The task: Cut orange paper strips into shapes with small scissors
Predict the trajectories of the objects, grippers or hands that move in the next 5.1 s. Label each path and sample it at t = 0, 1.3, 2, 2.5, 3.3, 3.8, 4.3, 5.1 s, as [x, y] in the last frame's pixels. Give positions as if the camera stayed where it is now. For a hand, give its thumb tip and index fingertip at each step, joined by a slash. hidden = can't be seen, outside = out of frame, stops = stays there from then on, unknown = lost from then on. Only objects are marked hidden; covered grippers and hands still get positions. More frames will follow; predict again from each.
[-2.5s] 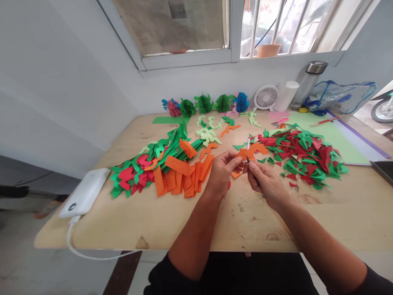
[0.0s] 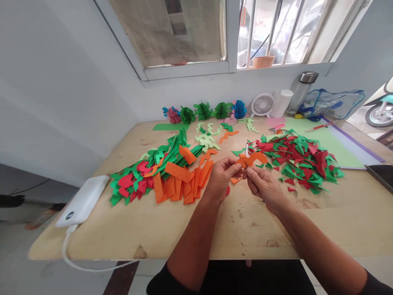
small dark scissors: [247, 170] [264, 172] [270, 162] [268, 163] [265, 164] [264, 165] [265, 165] [261, 166]
wavy orange paper cutout: [251, 159] [250, 163] [250, 160] [249, 162] [247, 164] stops
left hand: [243, 165]/[240, 168] [244, 164]/[243, 168] [228, 158]/[227, 160] [224, 168]/[223, 170] [223, 188]/[224, 188] [211, 187]/[212, 188] [211, 164]/[211, 165] [240, 174]/[237, 166]
right hand: [246, 168]/[247, 181] [261, 159]/[263, 167] [260, 159]/[257, 167] unknown

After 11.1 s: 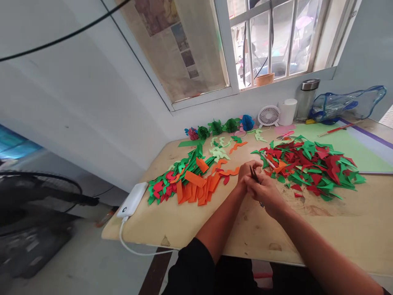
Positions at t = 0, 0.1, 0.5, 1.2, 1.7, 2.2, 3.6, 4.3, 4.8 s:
small dark scissors: [254, 176] [243, 186] [229, 194] [245, 170] [246, 168] [253, 161] [252, 179] [248, 168] [240, 172]
rectangular folded orange paper strip: [202, 165] [202, 165] [202, 165] [204, 161] [205, 159] [229, 156] [230, 159] [221, 159] [223, 160]
right hand: [242, 177]/[244, 185] [229, 193]/[229, 201] [212, 206]/[219, 222] [233, 172]/[232, 171] [236, 168]/[235, 169] [243, 154]/[242, 162] [242, 163]/[244, 162] [240, 168]/[240, 171] [238, 164]/[240, 180]

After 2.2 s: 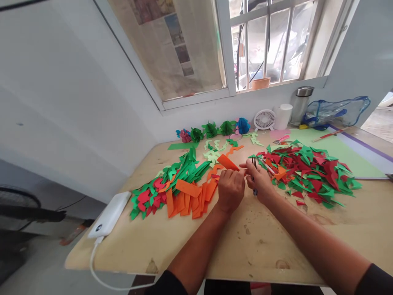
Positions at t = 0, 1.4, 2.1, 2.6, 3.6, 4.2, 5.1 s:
small dark scissors: [254, 168] [253, 187] [247, 175] [241, 180] [242, 179] [241, 178] [239, 177]
rectangular folded orange paper strip: [228, 162] [229, 165] [219, 166] [221, 166] stops
left hand: [242, 175]/[245, 172] [235, 172]/[232, 174] [231, 170]/[230, 172] [232, 169]/[232, 168] [235, 170]/[234, 169] [235, 170]/[233, 169] [235, 169]/[235, 175]
right hand: [245, 161]/[241, 168] [243, 170]/[243, 168] [240, 175]/[239, 178] [239, 171]/[240, 188] [240, 170]/[240, 185] stops

